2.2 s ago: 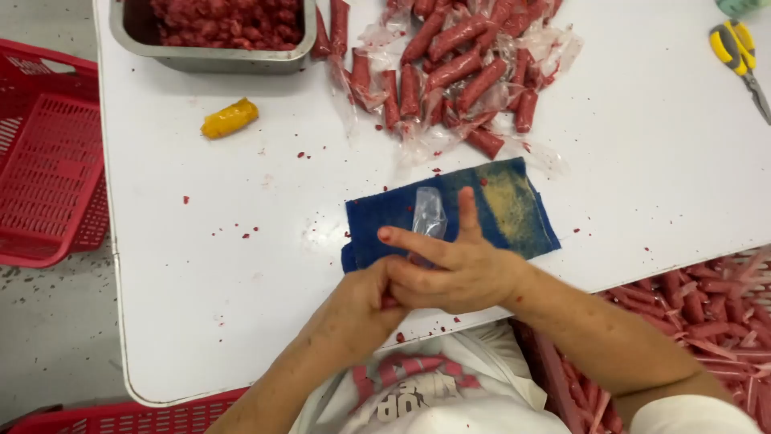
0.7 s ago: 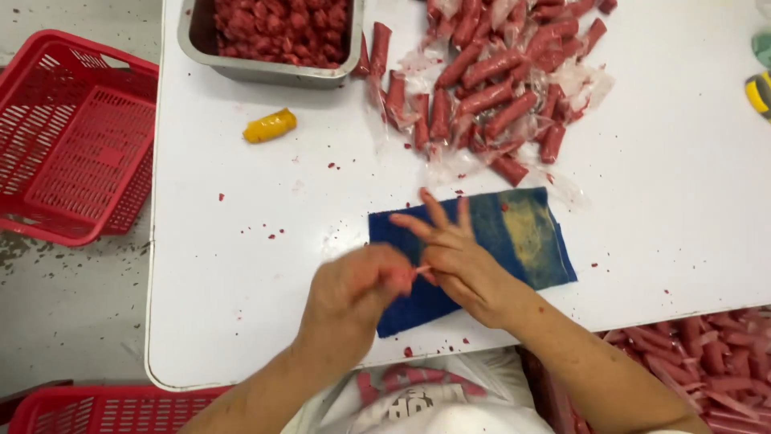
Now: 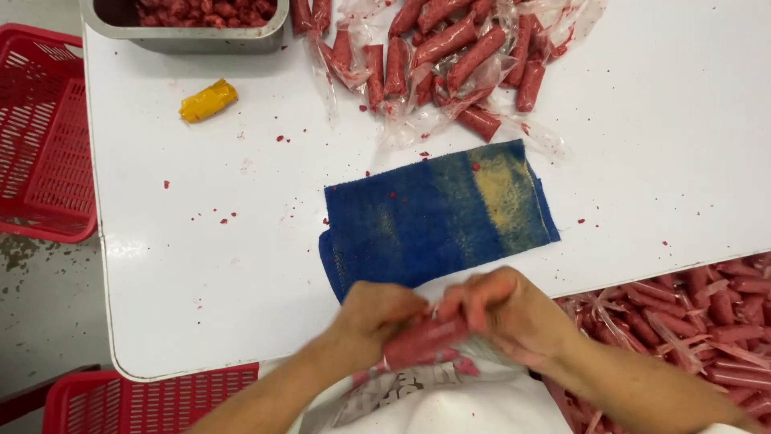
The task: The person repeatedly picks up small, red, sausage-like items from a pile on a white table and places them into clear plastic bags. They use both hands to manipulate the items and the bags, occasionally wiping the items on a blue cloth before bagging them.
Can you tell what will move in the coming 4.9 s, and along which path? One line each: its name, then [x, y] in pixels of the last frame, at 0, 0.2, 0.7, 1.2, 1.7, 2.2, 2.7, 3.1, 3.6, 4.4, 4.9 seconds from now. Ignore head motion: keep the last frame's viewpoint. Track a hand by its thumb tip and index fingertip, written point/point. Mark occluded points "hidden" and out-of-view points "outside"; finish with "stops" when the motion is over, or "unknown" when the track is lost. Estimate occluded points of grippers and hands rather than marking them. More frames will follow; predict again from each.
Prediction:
red sausage in clear plastic sleeve: [424, 340] [407, 251] [410, 260] [431, 245] hidden hidden hidden hidden hidden hidden hidden
red sausage in clear plastic sleeve: [445, 42] [445, 42] [445, 42] [445, 42] [451, 46] [456, 221] [426, 252] [394, 279] [413, 375] [393, 251] [397, 240]
left hand: [413, 339]/[414, 335] [452, 278]/[448, 306] [435, 288]/[415, 261] [428, 246]/[433, 243] [435, 58]/[457, 19] [439, 219]/[484, 194] [407, 237]/[396, 251] [354, 344]/[378, 350] [398, 348]/[401, 349] [408, 294]/[393, 242] [393, 247]/[382, 234]
right hand: [483, 327]/[467, 333] [450, 246]/[453, 253] [421, 272]/[415, 273] [418, 252]/[435, 226] [648, 342]/[650, 292] [477, 187]/[426, 177] [437, 263]/[428, 270] [381, 340]/[387, 335] [452, 368]/[466, 376] [408, 267]/[385, 269] [384, 249]/[412, 229]

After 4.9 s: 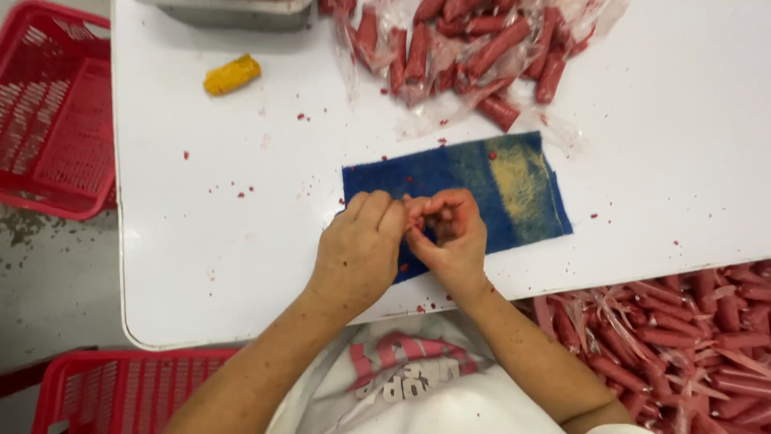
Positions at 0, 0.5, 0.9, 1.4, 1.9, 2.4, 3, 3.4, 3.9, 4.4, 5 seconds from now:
red sausage in clear plastic sleeve: [412, 219] [604, 309] hidden hidden hidden hidden hidden hidden hidden hidden hidden
red sausage in clear plastic sleeve: [498, 47] [498, 47] [503, 40] [492, 4] [462, 206] [440, 246] [441, 316] [397, 263] [446, 262] [436, 228] [458, 227]
left hand: [410, 221]/[399, 209] [496, 225]/[512, 223] [509, 24]/[502, 20] [504, 36]/[490, 30] [451, 225]/[428, 133] [439, 246]/[438, 279] [413, 359]/[412, 362] [441, 275]/[432, 307] [456, 285]/[431, 238] [439, 234]/[410, 200] [490, 202]/[488, 209]
right hand: [400, 225]/[428, 207] [576, 341]/[561, 326] [529, 334]/[499, 302] [474, 313]/[448, 286] [489, 195]/[467, 203] [452, 249]/[427, 258] [461, 351]/[449, 367] [446, 254]/[447, 252] [450, 252]/[441, 270] [428, 239]/[443, 229] [480, 221]/[470, 206]

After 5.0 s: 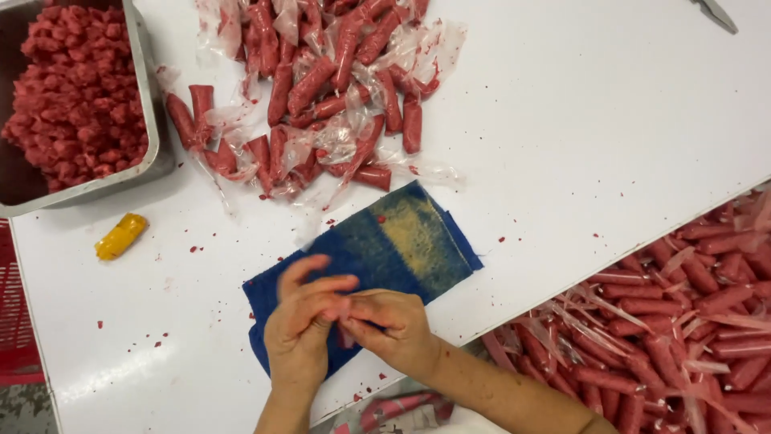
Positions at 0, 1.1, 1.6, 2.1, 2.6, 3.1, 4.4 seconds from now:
red sausage in clear plastic sleeve: hidden [379, 271] [335, 370] [358, 357] [324, 336] [317, 338] [332, 344]
left hand: [333, 313]/[349, 309] [397, 285]/[389, 235] [263, 361]/[294, 369] [337, 419]/outside [348, 368]/[345, 372] [340, 377]/[311, 336] [329, 356]/[344, 348]
right hand: [349, 320]/[338, 306] [379, 287]/[365, 276] [383, 362]/[380, 382] [364, 406]/[359, 411] [358, 344]/[347, 346] [335, 344]/[316, 346] [329, 353]/[345, 354]

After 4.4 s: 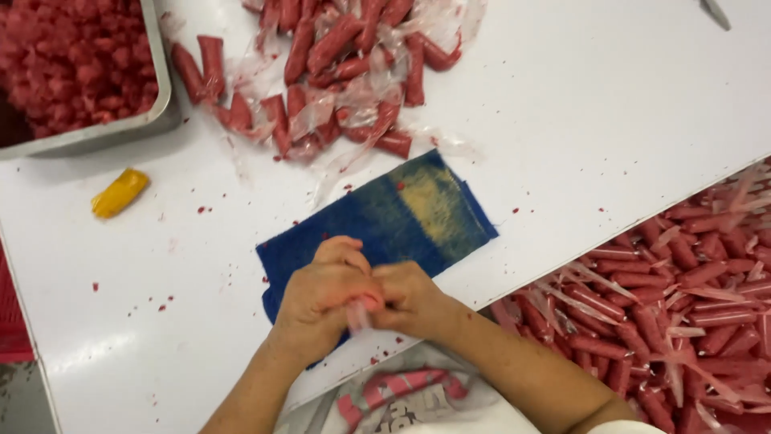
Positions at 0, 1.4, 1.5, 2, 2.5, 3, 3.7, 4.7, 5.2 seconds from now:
red sausage in clear plastic sleeve: [414, 72] [384, 278] [386, 277] [373, 268] [361, 320] [347, 338] [344, 304] [342, 282] [412, 295]
left hand: [371, 308]/[380, 304] [378, 262]/[384, 251] [350, 311]/[330, 240] [317, 288]/[346, 330] [356, 397]/[361, 415] [361, 329]/[370, 351] [350, 348]/[325, 314] [318, 286]/[319, 287] [424, 286]/[426, 303]
right hand: [359, 311]/[371, 315] [423, 333]/[386, 315] [388, 290]/[377, 297] [399, 310]/[380, 316] [369, 379]/[358, 384] [356, 313]/[355, 307] [340, 329]/[325, 335] [333, 289]/[341, 273] [425, 308]/[409, 303]

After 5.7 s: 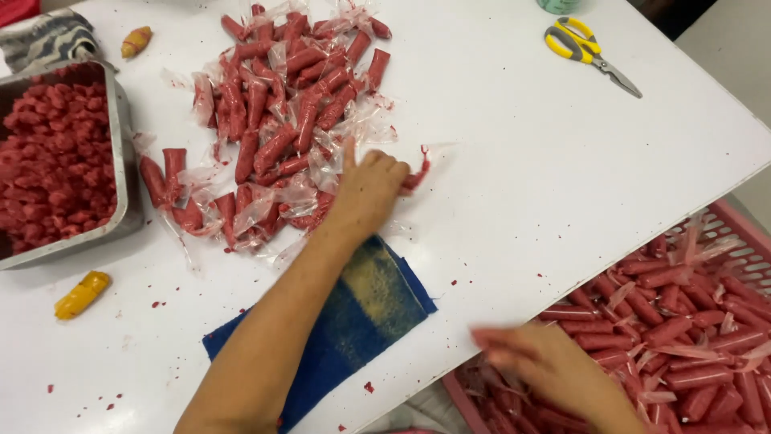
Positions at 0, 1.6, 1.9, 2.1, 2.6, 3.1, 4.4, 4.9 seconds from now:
red sausage in clear plastic sleeve: [405, 181] [319, 427] outside [239, 396] [250, 425] [279, 373] hidden hidden
red sausage in clear plastic sleeve: [323, 208] [323, 208] [323, 208] [323, 208] [323, 208] [323, 208] [346, 323] [328, 387]
left hand: [396, 192]/[400, 194] outside outside outside outside/[234, 400] [275, 432]/[249, 399] [294, 284]/[305, 280] outside
right hand: [493, 350]/[477, 318] [360, 430]/[349, 431] unknown

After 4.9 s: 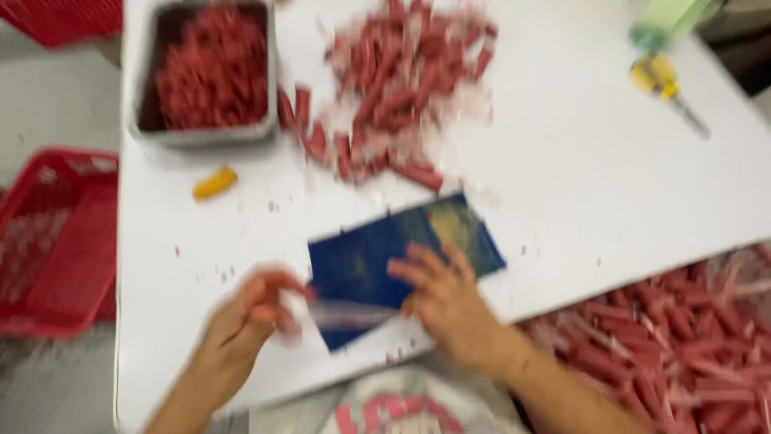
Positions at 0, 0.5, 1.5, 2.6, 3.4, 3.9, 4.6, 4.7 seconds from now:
red sausage in clear plastic sleeve: [416, 304] [402, 303] [375, 302] [406, 308] hidden hidden hidden hidden
red sausage in clear plastic sleeve: [358, 155] [358, 155] [358, 155] [358, 155] [357, 160] [369, 282] [408, 343] [424, 394]
left hand: [280, 308]/[297, 285] [367, 384]/[361, 387] [392, 328]/[370, 302] [414, 307]/[415, 302] [350, 165]/[369, 158] [321, 179]/[338, 188] [355, 405]/[360, 400] [369, 382]/[366, 384]
right hand: [411, 314]/[402, 311] [412, 418]/[419, 423] [381, 315]/[364, 313] [391, 309]/[387, 307] [475, 280]/[459, 250] [378, 260]/[382, 290] [416, 375]/[405, 387] [434, 387]/[424, 398]

